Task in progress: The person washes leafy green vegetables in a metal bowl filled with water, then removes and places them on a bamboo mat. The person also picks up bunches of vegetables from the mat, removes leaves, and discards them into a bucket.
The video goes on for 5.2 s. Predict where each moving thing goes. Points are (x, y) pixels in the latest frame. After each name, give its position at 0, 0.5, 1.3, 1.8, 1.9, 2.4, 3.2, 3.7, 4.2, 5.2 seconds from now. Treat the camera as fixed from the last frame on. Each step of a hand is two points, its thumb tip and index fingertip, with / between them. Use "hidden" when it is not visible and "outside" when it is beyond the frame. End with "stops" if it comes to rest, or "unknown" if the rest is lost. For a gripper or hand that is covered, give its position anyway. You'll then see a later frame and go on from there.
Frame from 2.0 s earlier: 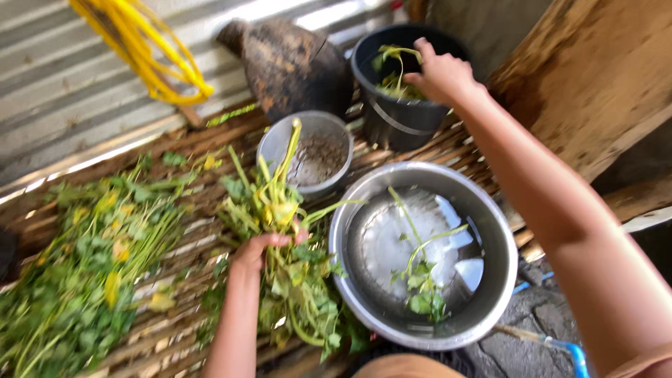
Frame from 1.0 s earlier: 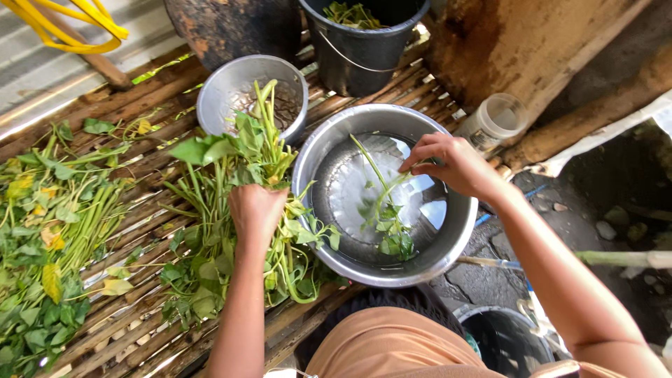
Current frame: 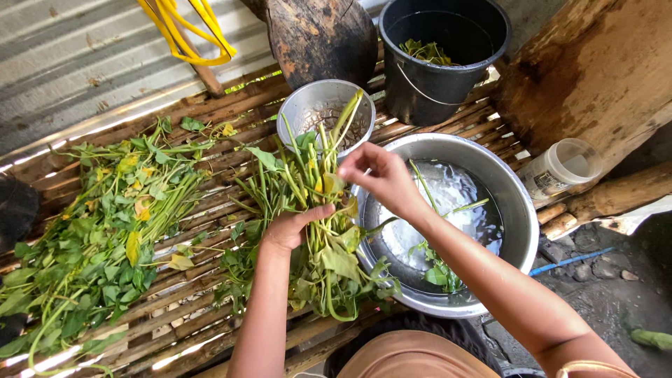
bunch of leafy greens with some yellow leaves: (320, 223) (320, 230) (315, 221) (323, 221) (324, 220) (312, 228) (324, 225) (329, 221) (305, 217) (309, 206)
wilted yellow-green sprig: (336, 183) (388, 135) (368, 179) (366, 183) (367, 184) (422, 144) (380, 172) (365, 168) (457, 90) (417, 44)
left hand: (327, 210)/(330, 187) (326, 220)/(339, 196) (320, 211)/(330, 181) (325, 211)/(337, 196) (328, 208)/(341, 195) (321, 212)/(336, 205) (331, 209)/(337, 191) (338, 210)/(345, 206) (311, 198)/(322, 200) (315, 188)/(329, 176)
right hand: (344, 174)/(347, 166) (398, 128)/(396, 131) (368, 188)/(367, 183) (360, 178)/(362, 190) (359, 176)/(368, 192) (420, 127)/(422, 135) (352, 174)/(346, 165) (347, 183)/(348, 153) (454, 67)/(450, 86) (336, 166)/(330, 163)

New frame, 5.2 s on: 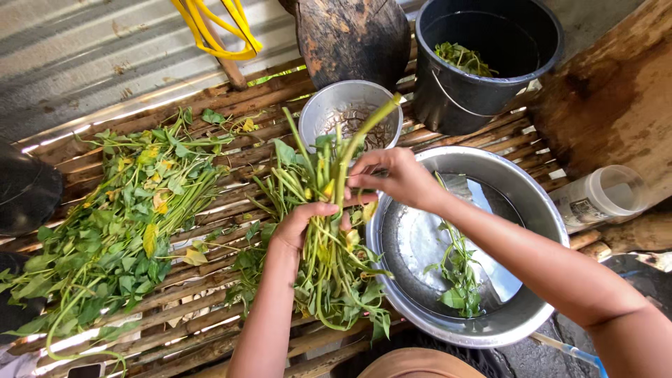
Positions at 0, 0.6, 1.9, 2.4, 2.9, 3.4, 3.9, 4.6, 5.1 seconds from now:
bunch of leafy greens with some yellow leaves: (328, 226) (329, 230) (326, 252) (333, 239) (341, 247) (337, 239) (330, 233) (348, 236) (333, 241)
long curved leafy stalk: hidden hidden hidden hidden hidden (348, 206) (419, 247) (402, 246) (399, 243)
left hand: (335, 208)/(350, 194) (335, 213)/(342, 181) (329, 237)/(347, 198) (344, 219)/(349, 209) (353, 229)/(360, 214) (342, 223)/(345, 204) (348, 219)/(334, 192) (373, 222)/(366, 205) (334, 205)/(336, 198)
right hand: (358, 184)/(352, 180) (386, 218)/(385, 213) (421, 202)/(418, 196) (418, 217)/(413, 212) (468, 33)/outside (344, 209)/(349, 211) (389, 180)/(376, 178) (368, 191)/(360, 189) (397, 149)/(382, 133)

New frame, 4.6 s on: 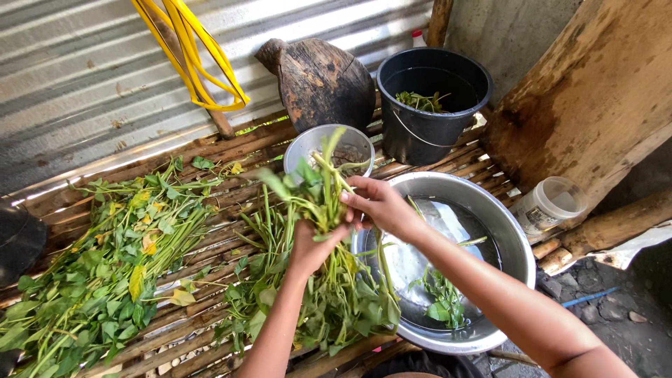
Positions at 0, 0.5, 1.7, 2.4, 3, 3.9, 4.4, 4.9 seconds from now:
bunch of leafy greens with some yellow leaves: (331, 242) (319, 253) (306, 256) (313, 245) (276, 239) (321, 236) (331, 239) (341, 232)
long curved leafy stalk: (378, 244) (374, 238) (421, 190) (427, 173) (424, 142) (361, 174) (359, 200) (365, 205)
left hand: (351, 225)/(345, 214) (317, 218)/(319, 216) (305, 223)/(322, 222) (315, 209)/(324, 213) (264, 207)/(263, 199) (330, 208)/(340, 209) (352, 214)/(360, 211) (366, 213)/(360, 201)
right hand: (345, 197)/(338, 198) (364, 158)/(352, 148) (456, 90)/(441, 88) (490, 56)/(477, 54) (541, 94)/(533, 86) (411, 130)/(395, 135) (374, 207)/(369, 200) (376, 214)/(376, 208)

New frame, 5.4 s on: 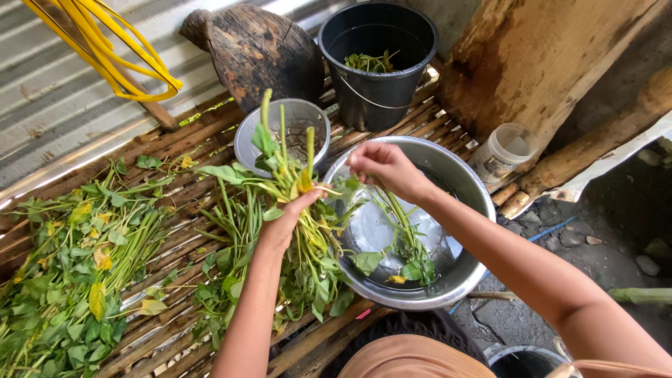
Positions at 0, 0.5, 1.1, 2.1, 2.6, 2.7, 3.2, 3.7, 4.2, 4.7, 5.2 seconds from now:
bunch of leafy greens with some yellow leaves: (299, 220) (294, 211) (281, 214) (275, 217) (276, 222) (287, 219) (325, 227) (312, 226) (316, 232) (323, 214) (314, 210)
long curved leafy stalk: (320, 194) (333, 183) (461, 199) (405, 232) stops
long thick leafy stalk: hidden hidden (270, 171) (327, 176) (399, 168) (392, 172) (355, 195) (339, 191) (340, 195) (402, 171) (383, 205)
left hand: (320, 193)/(323, 186) (304, 185)/(311, 173) (286, 184)/(292, 177) (271, 186)/(278, 182) (265, 192)/(271, 186) (283, 187)/(292, 183) (332, 202)/(350, 205) (321, 198)/(338, 198) (327, 204)/(337, 204) (325, 192)/(335, 190) (304, 181)/(315, 180)
right hand: (355, 163)/(351, 166) (341, 186)/(338, 184) (405, 207)/(397, 217) (355, 134)/(348, 147) (448, 90)/(438, 109) (442, 95)/(432, 112) (369, 134)/(368, 151) (359, 174)/(356, 174) (398, 127)/(396, 130) (402, 134)/(395, 141) (411, 48)/(411, 48)

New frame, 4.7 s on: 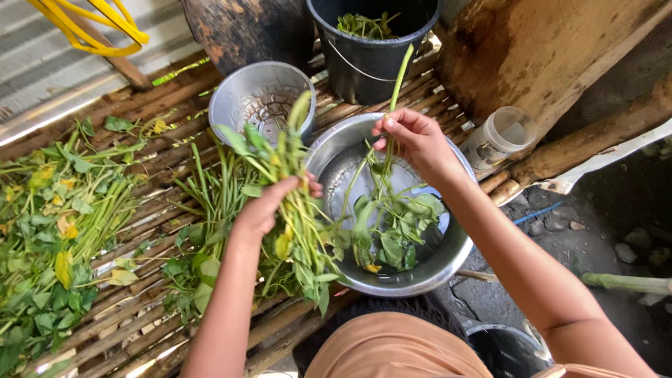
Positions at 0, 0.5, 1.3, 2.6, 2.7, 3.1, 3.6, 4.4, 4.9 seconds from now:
bunch of leafy greens with some yellow leaves: (294, 205) (286, 200) outside (132, 315) (149, 298) stops
long thick leafy stalk: (388, 158) (360, 192) stops
left hand: (302, 177)/(315, 175) (282, 162)/(295, 161) outside/(23, 315) (67, 268)/(60, 276) (93, 247)/(61, 273) (197, 247)/(123, 233) (148, 271)/(138, 261) (202, 229)/(149, 213) (274, 236)/(263, 221)
right hand: (388, 119)/(379, 127) (404, 18)/(404, 18) (281, 218)/(251, 188) (247, 269)/(233, 263) (256, 259)/(234, 254) (277, 248)/(272, 248) (247, 286)/(248, 284) (290, 240)/(279, 234) (283, 202)/(281, 200)

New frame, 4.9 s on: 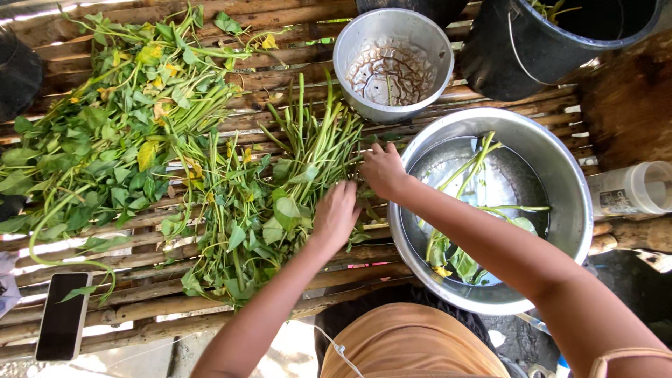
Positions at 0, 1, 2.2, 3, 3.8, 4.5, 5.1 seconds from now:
bunch of green leafy stalks: (304, 173) (308, 172) (348, 181) (409, 147) (406, 8) (385, 16) outside
left hand: (354, 209)/(350, 190) (312, 126)/(274, 134) (353, 191)/(334, 152) (392, 148)/(384, 129) (400, 94)/(367, 76) (353, 106)/(327, 72) (400, 3)/outside
right hand: (373, 177)/(370, 174) (354, 168)/(354, 169) (346, 183)/(341, 168) (425, 126)/(402, 112) outside outside (418, 27)/(360, 55)

